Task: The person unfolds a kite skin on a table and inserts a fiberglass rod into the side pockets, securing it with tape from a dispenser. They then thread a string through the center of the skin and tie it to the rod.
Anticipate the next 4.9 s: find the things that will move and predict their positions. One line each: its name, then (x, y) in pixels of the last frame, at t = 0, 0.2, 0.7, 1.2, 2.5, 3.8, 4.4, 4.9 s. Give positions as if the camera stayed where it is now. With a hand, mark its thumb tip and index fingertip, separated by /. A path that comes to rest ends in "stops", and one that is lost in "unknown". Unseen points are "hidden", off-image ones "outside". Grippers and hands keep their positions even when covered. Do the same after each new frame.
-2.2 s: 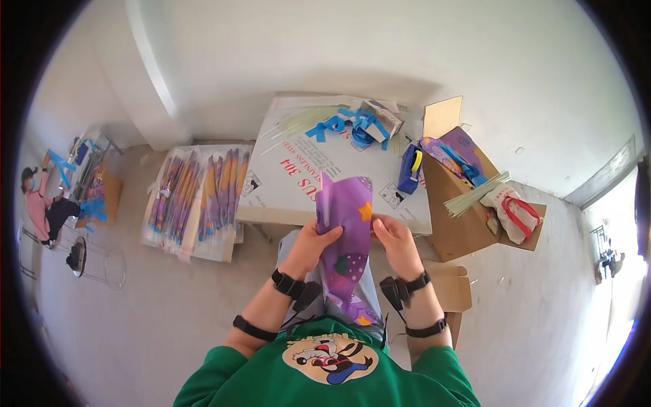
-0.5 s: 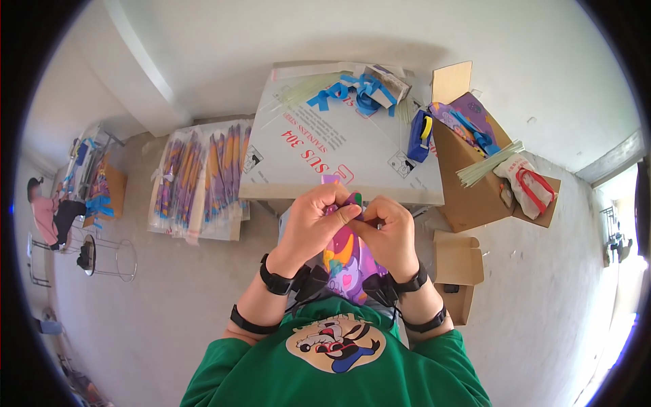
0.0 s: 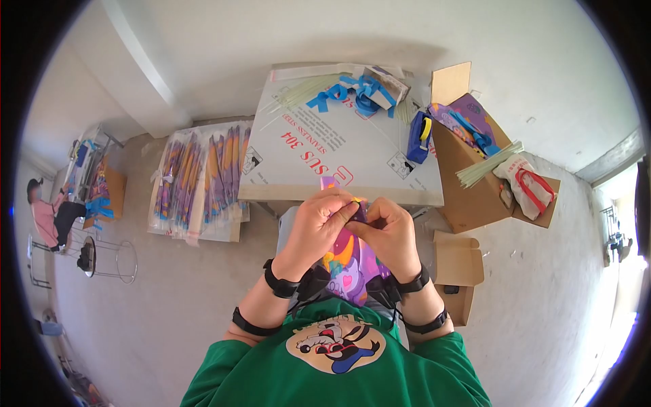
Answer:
purple printed kite skin: (349, 259) (352, 254) (359, 222) (346, 202) (341, 174) (328, 177) stops
left hand: (353, 207)/(359, 203) (349, 202)/(356, 192) (321, 207)/(329, 205) (225, 185)/(224, 184) (342, 176)/(341, 162) (305, 180)/(306, 161) (339, 184)/(338, 166) (340, 184)/(338, 166)
right hand: (352, 225)/(372, 227) (359, 217)/(362, 222) (428, 178)/(422, 180) (478, 179)/(477, 182) (374, 243)/(374, 243) (373, 218)/(373, 210) (343, 179)/(345, 162) (380, 177)/(382, 162)

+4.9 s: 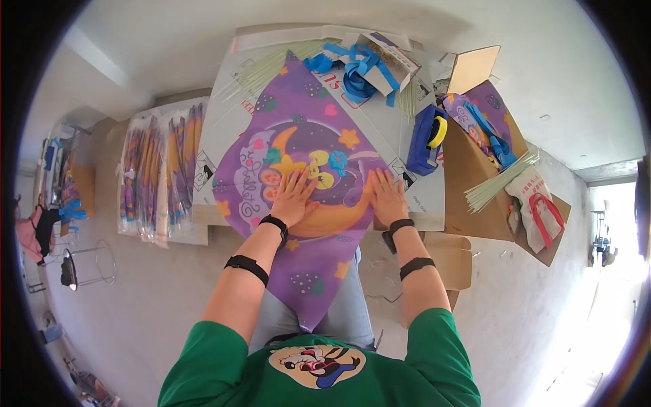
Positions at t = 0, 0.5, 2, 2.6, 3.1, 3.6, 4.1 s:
left hand: (316, 203)/(314, 178) (316, 203)/(315, 178) (269, 197)/(267, 177) (219, 194)/(207, 178) (312, 199)/(312, 177) (254, 197)/(250, 178) (267, 184)/(257, 162)
right hand: (370, 194)/(374, 173) (330, 198)/(332, 176) (333, 197)/(335, 175) (333, 198)/(336, 175) (335, 199)/(337, 177) (375, 194)/(379, 176) (374, 195)/(379, 176)

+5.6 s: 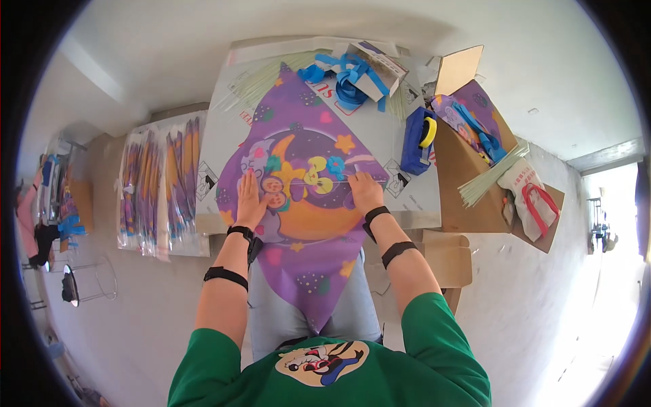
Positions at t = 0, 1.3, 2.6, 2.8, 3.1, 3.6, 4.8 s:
thin fiberglass rod: hidden hidden (209, 131) (262, 127) (410, 136) (413, 149) (392, 134)
left hand: (268, 195)/(256, 172) (255, 194)/(244, 175) (257, 195)/(248, 180) (251, 195)/(246, 179) (257, 198)/(246, 176) (293, 110)/(289, 111) (382, 75)/(381, 73)
right hand: (354, 186)/(352, 182) (388, 163)/(389, 163) (184, 167)/(181, 165) (206, 153)/(202, 145) (429, 133)/(435, 128) (389, 147)/(388, 145) (383, 142)/(375, 141)

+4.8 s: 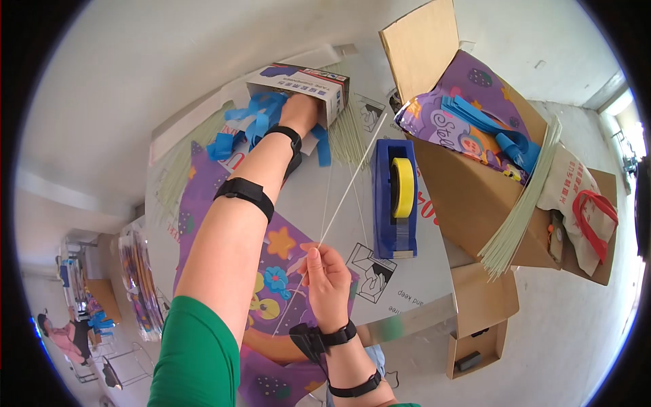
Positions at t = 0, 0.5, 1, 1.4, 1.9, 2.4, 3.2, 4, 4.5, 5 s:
thin fiberglass rod: (331, 224) (317, 232) (280, 300) (231, 362) (260, 274) (299, 159) outside outside (226, 389) (238, 318)
small clear plastic rod fitting: hidden (293, 102) (157, 237) (212, 370) (201, 336) (189, 348) outside outside hidden hidden
left hand: (315, 102)/(316, 98) (297, 103)/(293, 106) (147, 247)/(162, 241) (209, 363)/(218, 361) (203, 342)/(207, 342) (193, 353)/(191, 352) outside outside (214, 384)/(208, 369) (243, 328)/(246, 327)
right hand: (314, 250)/(303, 248) (305, 251)/(293, 248) (272, 316)/(262, 314) (216, 380)/(216, 373) (238, 289)/(242, 289) (276, 184)/(285, 184) outside outside (258, 402)/(245, 401) (278, 316)/(275, 315)

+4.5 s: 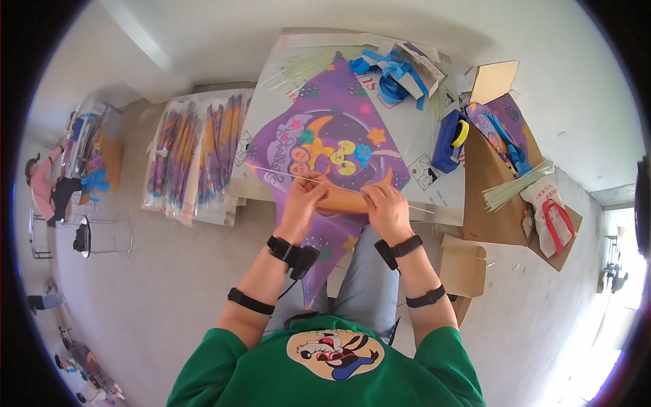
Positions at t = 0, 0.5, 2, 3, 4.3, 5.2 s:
thin fiberglass rod: (342, 188) (335, 168) stops
left hand: (328, 185)/(322, 176) (338, 172)/(338, 173) (332, 177)/(336, 160) (336, 178)/(342, 160) (328, 178)/(331, 159) (328, 180)/(330, 159)
right hand: (370, 199)/(366, 192) (368, 172)/(367, 170) (366, 167)/(366, 167) (368, 168)/(367, 168) (367, 169)/(367, 168) (454, 165)/(457, 163)

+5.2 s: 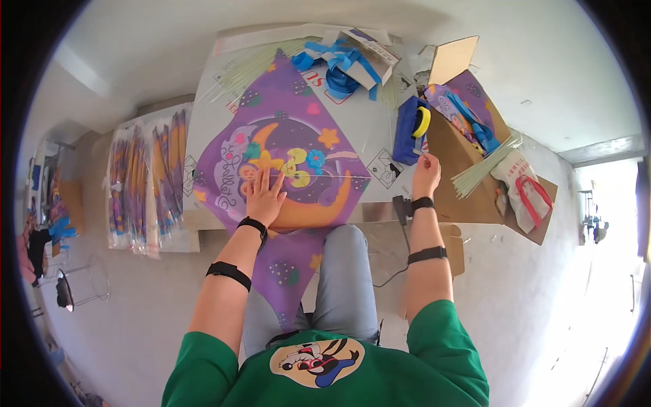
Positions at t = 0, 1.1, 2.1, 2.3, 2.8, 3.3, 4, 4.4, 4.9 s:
strip of clear tape: (422, 153) (419, 160) (306, 172) stops
right hand: (418, 157)/(421, 154) (413, 158)/(413, 160) (304, 173)/(308, 170) (304, 174)/(310, 170) (305, 173)/(311, 169) (303, 177)/(314, 171) (301, 173)/(315, 167) (298, 176)/(314, 164) (410, 146)/(413, 150)

